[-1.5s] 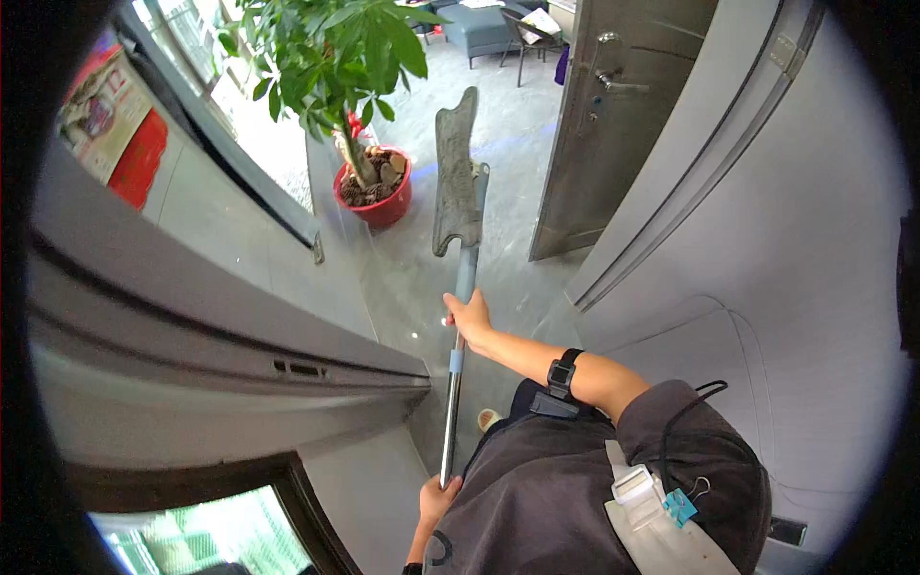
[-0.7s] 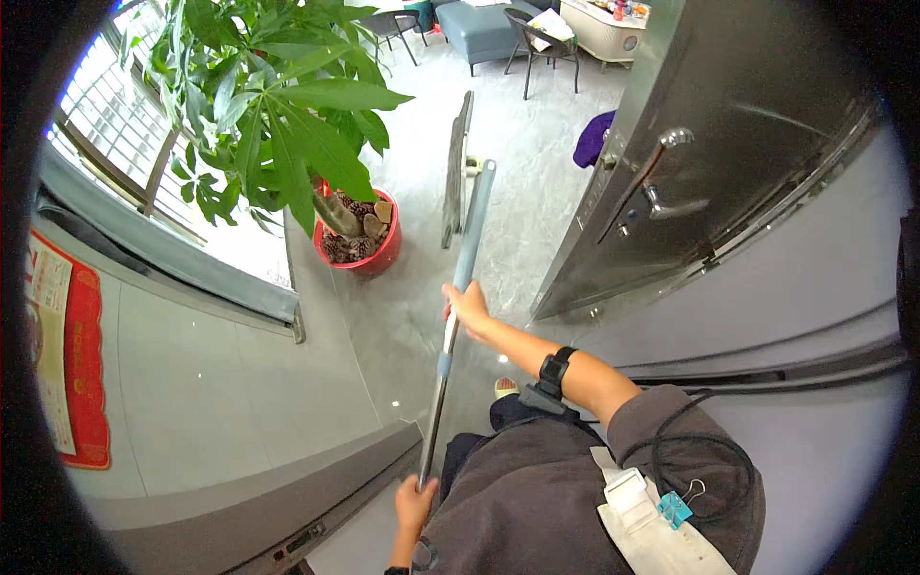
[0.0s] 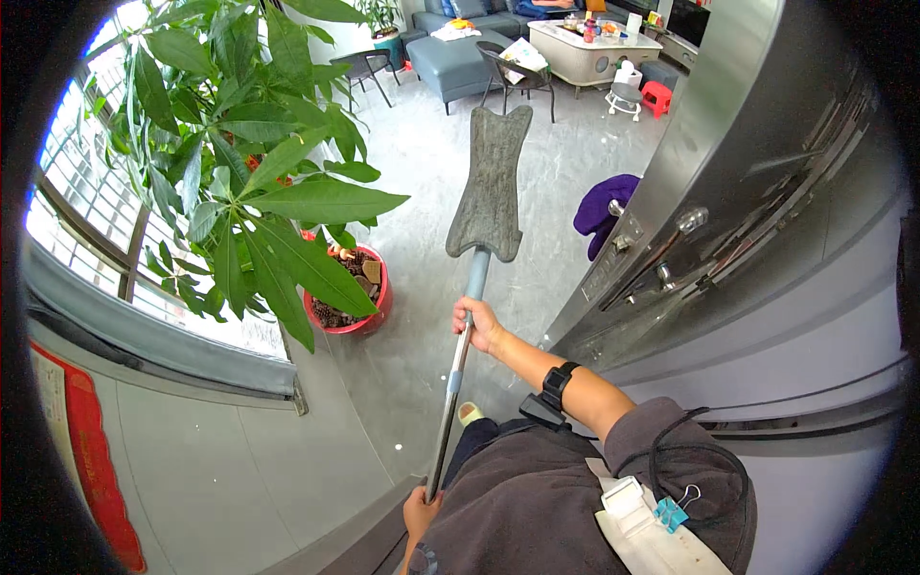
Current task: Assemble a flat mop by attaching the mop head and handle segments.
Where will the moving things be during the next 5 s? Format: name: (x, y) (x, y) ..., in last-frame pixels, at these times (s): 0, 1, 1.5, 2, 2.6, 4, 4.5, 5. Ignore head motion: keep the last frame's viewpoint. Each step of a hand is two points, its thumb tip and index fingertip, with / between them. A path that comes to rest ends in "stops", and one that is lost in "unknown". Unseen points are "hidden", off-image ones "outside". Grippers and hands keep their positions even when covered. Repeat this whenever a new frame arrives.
blue-gray flat mop with metal handle: (460, 356) (470, 387) (452, 443) (477, 458) (470, 453) (458, 398) (465, 400) (468, 422)
left hand: (441, 495)/(430, 498) outside (460, 558)/(450, 571) outside (464, 561)/(454, 566) (465, 564)/(464, 558) (467, 528)/(473, 521) (484, 546)/(482, 545)
right hand: (457, 302)/(462, 308) (465, 301)/(471, 306) (435, 377)/(450, 372) (465, 370)/(472, 366) (444, 472)/(462, 470) (447, 406)/(452, 413) (456, 417)/(458, 427) (459, 445)/(462, 453)

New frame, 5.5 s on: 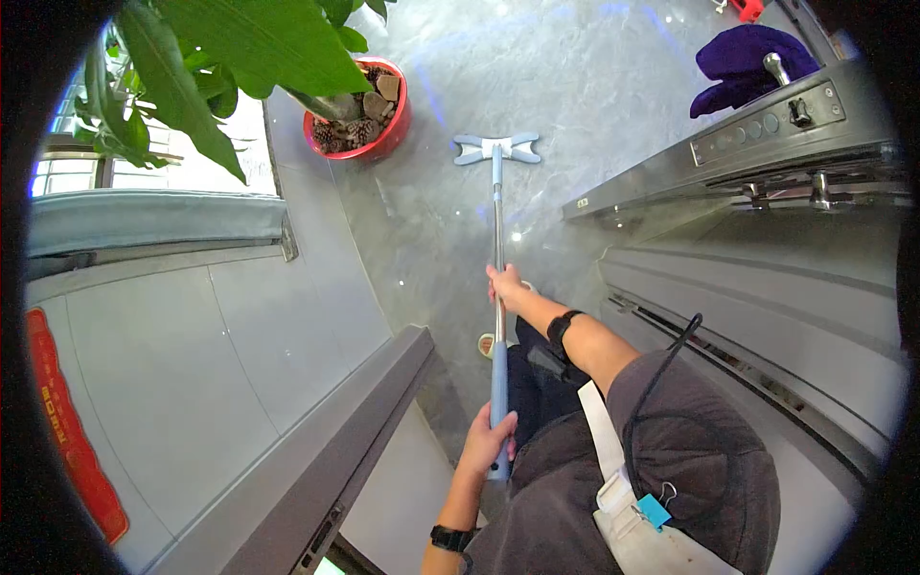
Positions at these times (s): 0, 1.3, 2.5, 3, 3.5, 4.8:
blue-gray flat mop with metal handle: (499, 256) (492, 321) (497, 402) (498, 412) (490, 400) (475, 292)
left hand: (515, 418)/(507, 416) (492, 500)/(479, 479) outside outside (517, 508)/(506, 509) (509, 411)/(504, 400)
right hand: (484, 270)/(492, 276) (473, 352)/(478, 362) (487, 222)/(482, 239) (467, 213)/(473, 221) (469, 359)/(473, 359) (470, 305)/(477, 307)

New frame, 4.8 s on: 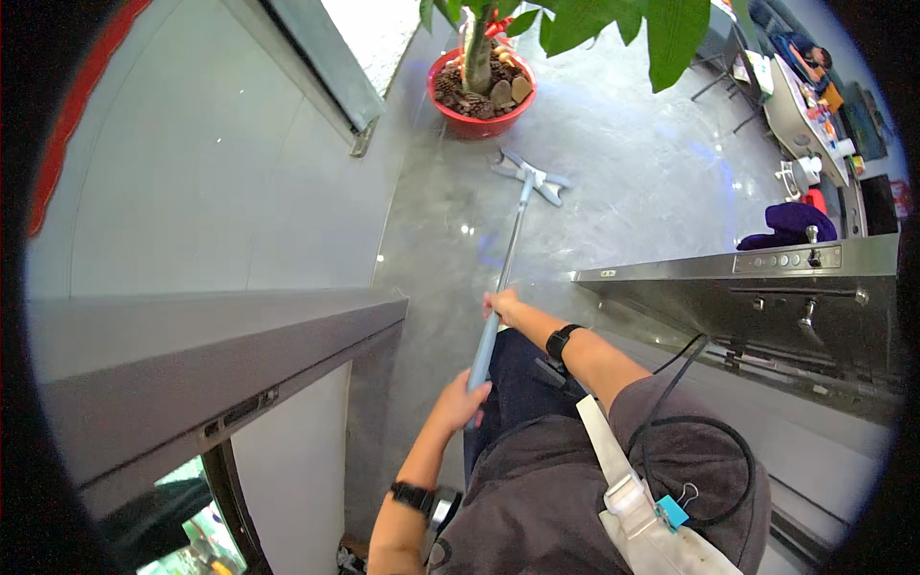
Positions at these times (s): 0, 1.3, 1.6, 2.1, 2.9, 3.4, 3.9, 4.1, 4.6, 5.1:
blue-gray flat mop with metal handle: (503, 280) outside outside outside outside (355, 563) (509, 558) (460, 513) (480, 513) (521, 565)
right hand: (480, 293)/(483, 299) (378, 520)/(383, 524) (375, 554)/(382, 556) (316, 532)/(314, 522) (388, 379)/(389, 371) (285, 260)/(289, 262) (495, 442)/(478, 490) (504, 410)/(503, 441) (501, 465)/(504, 471) (535, 523)/(536, 531)

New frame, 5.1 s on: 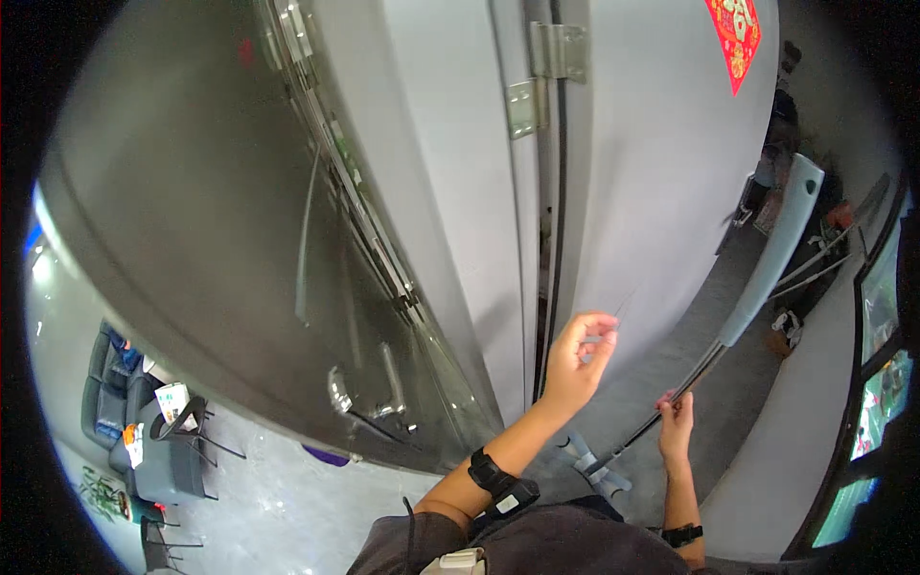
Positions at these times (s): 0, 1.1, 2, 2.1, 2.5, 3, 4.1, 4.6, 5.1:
blue-gray flat mop with metal handle: (697, 374) (811, 258) (827, 239) (825, 231) (826, 212) (811, 198) (818, 174) (811, 146) (815, 131)
left hand: (610, 340)/(607, 320) (823, 258)/(820, 262) (758, 263)/(757, 262) (731, 276)/(727, 277) (732, 264)/(729, 267) (743, 258)/(740, 261) (746, 222)/(743, 223) (764, 204)/(761, 204) (752, 201)/(750, 202)
right hand: (664, 404)/(668, 397) (788, 297)/(792, 299) (817, 246)/(817, 242) (816, 240)/(816, 236) (816, 216)/(817, 215) (812, 187)/(812, 189) (809, 172)/(810, 173) (818, 139)/(816, 139) (826, 120)/(825, 120)

